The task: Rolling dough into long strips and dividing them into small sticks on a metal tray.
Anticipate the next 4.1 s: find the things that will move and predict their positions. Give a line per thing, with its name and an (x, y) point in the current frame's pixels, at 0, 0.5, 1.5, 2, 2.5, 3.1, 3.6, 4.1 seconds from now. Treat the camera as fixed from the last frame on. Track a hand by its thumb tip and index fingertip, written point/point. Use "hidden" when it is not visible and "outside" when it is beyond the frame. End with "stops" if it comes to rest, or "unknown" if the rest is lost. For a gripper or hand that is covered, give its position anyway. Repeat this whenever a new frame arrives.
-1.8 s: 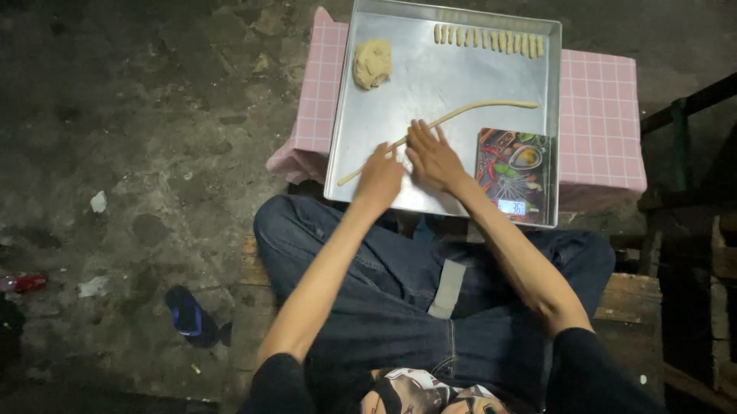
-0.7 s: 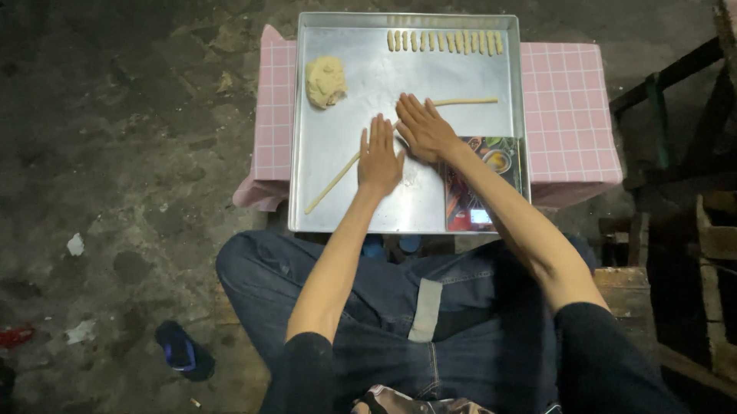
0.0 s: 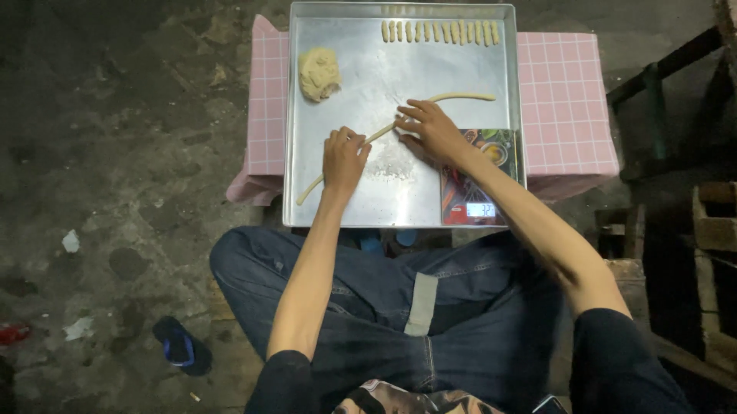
long dough rope: (385, 130) (384, 128) (382, 110) (387, 122) (382, 107) (391, 105) (386, 106) (392, 109)
left hand: (370, 148)/(365, 142) (375, 140)/(372, 138) (397, 139)/(373, 110) (420, 150)/(402, 123) (419, 110)/(400, 80) (450, 108)/(454, 82) (456, 88)/(445, 62) (459, 110)/(452, 84)
right hand: (399, 138)/(392, 123) (375, 136)/(372, 133) (384, 110)/(389, 77) (450, 115)/(463, 94) (452, 74)/(470, 48) (496, 90)/(496, 90) (460, 68)/(488, 53) (495, 123)/(501, 103)

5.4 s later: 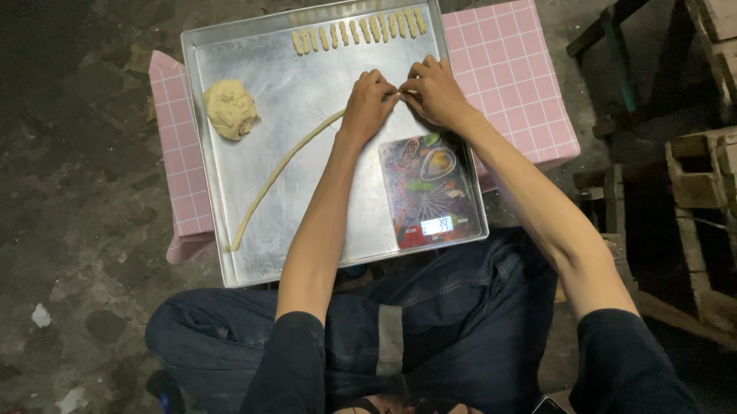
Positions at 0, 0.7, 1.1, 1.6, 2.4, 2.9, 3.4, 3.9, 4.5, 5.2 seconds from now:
long dough rope: (314, 132) (286, 150) (272, 155) (255, 159) (240, 170) (236, 170) (235, 171) (243, 164) (250, 174) (251, 177)
small dough stick: hidden (359, 140) (316, 184) stops
left hand: (400, 96)/(398, 95) (331, 125)/(322, 114) (291, 146)/(289, 141) (290, 150)/(282, 133) (299, 173)/(299, 173) (293, 179)/(293, 173) (288, 176)/(287, 174) (308, 139)/(301, 146) (286, 162)/(287, 158) (283, 166)/(283, 161)
right hand: (399, 96)/(399, 91) (345, 134)/(342, 133) (363, 106)/(360, 93) (335, 135)/(331, 127) (326, 173)/(325, 168) (304, 181)/(305, 170) (291, 180)/(299, 175) (327, 149)/(318, 139) (310, 157)/(313, 151) (288, 163)/(295, 161)

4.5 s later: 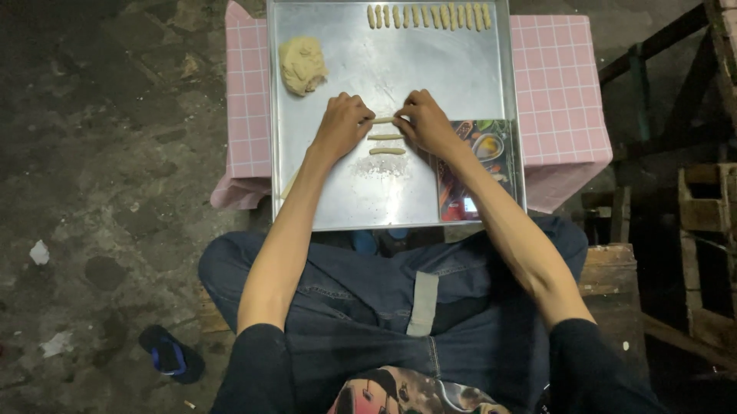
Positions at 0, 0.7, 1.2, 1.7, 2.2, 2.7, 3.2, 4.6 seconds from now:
long dough rope: (334, 129) (334, 132) (323, 124) (337, 119) (335, 120) (332, 122) (315, 127) (342, 166)
left hand: (370, 123)/(372, 120) (368, 126)/(369, 121) (356, 108)/(356, 104) (379, 99)/(379, 88) (370, 106)/(373, 103) (369, 109)/(368, 104) (350, 107)/(349, 104) (374, 165)/(371, 160)
right hand: (393, 122)/(396, 117) (370, 125)/(376, 124) (377, 124)/(377, 125) (406, 103)/(403, 91) (398, 111)/(399, 108) (372, 111)/(372, 107) (372, 111)/(368, 107) (403, 165)/(403, 161)

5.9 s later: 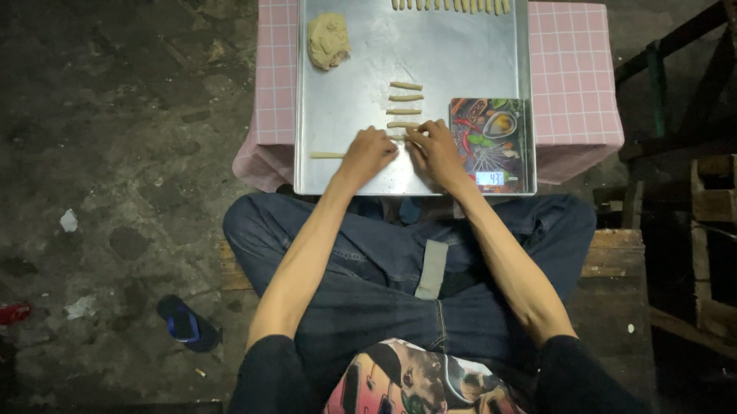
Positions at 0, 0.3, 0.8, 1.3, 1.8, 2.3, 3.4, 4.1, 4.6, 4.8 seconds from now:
long dough rope: (357, 152) (368, 156) (374, 152) (374, 152) (365, 153) (393, 155) (398, 164) (389, 164) (383, 163) (374, 163)
left hand: (398, 155)/(395, 153) (387, 154)/(386, 143) (388, 155)/(389, 150) (385, 155)/(386, 150) (381, 152)/(381, 151) (406, 168)/(408, 161) (384, 168)/(386, 160) (383, 168)/(384, 160) (381, 165)/(382, 161) (377, 166)/(376, 160)
right hand: (407, 143)/(405, 138) (429, 156)/(426, 146) (412, 157)/(413, 155) (390, 156)/(391, 154) (389, 152)/(395, 157) (426, 159)/(425, 155) (426, 173)/(429, 166) (395, 172)/(396, 168) (387, 166)/(390, 164) (387, 166)/(391, 165)

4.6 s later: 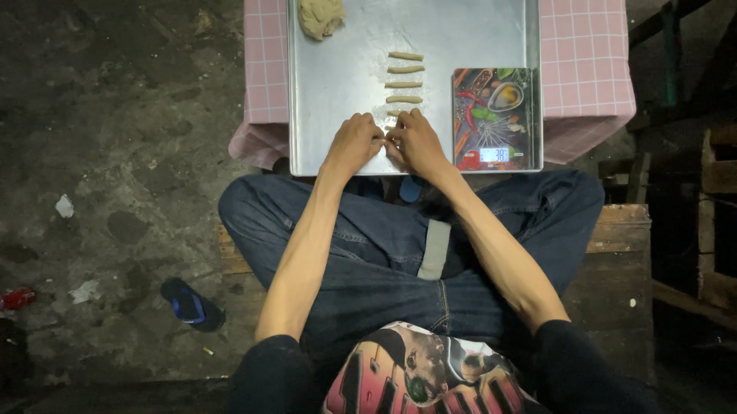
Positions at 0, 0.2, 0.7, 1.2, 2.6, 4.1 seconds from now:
long dough rope: (381, 141) (372, 141) (334, 25) hidden hidden hidden
small dough stick: (405, 55) (405, 55) (405, 55) (405, 55) (324, 82) (320, 76)
left hand: (379, 144)/(380, 140) (375, 144)/(374, 138) (337, 36)/(332, 38) (343, 19)/outside (315, 86)/(314, 86) (400, 83)/(395, 83)
right hand: (386, 144)/(389, 142) (385, 144)/(390, 143) (459, 137)/(459, 130) (465, 146)/(466, 143) (471, 147)/(472, 151) (473, 147)/(474, 151)

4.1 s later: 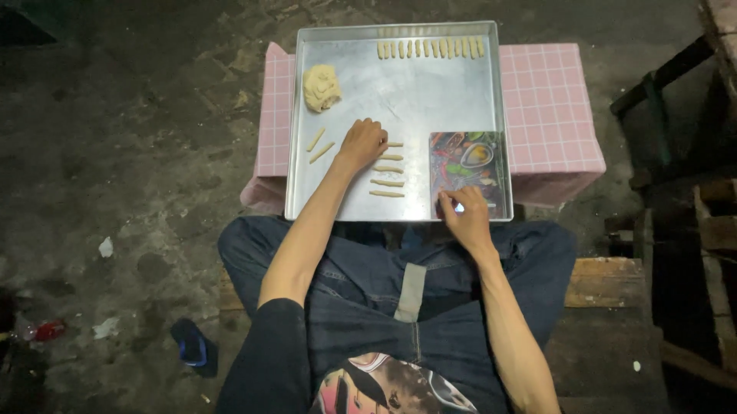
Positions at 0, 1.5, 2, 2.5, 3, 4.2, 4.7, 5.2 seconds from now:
small dough stick: (389, 156) (320, 180) stops
small dough stick: (387, 144) hidden hidden (319, 163) stops
small dough stick: (388, 169) (388, 169) (355, 127) (337, 128) stops
small dough stick: (387, 183) (387, 183) (387, 183) (389, 182) (365, 163) (340, 157) stops
left hand: (386, 144)/(382, 144) (347, 172)/(342, 165) (362, 139)/(360, 136) (387, 178)/(384, 178) (359, 161)/(355, 161) (343, 127)/(341, 127) (342, 173)/(339, 173) (320, 187)/(322, 190)
right hand: (441, 195)/(443, 199) (430, 197)/(434, 201) (436, 195)/(439, 199) (432, 194)/(436, 197) (430, 197)/(433, 199) (516, 144)/(514, 127) (529, 175)/(524, 165) (545, 182)/(538, 173)

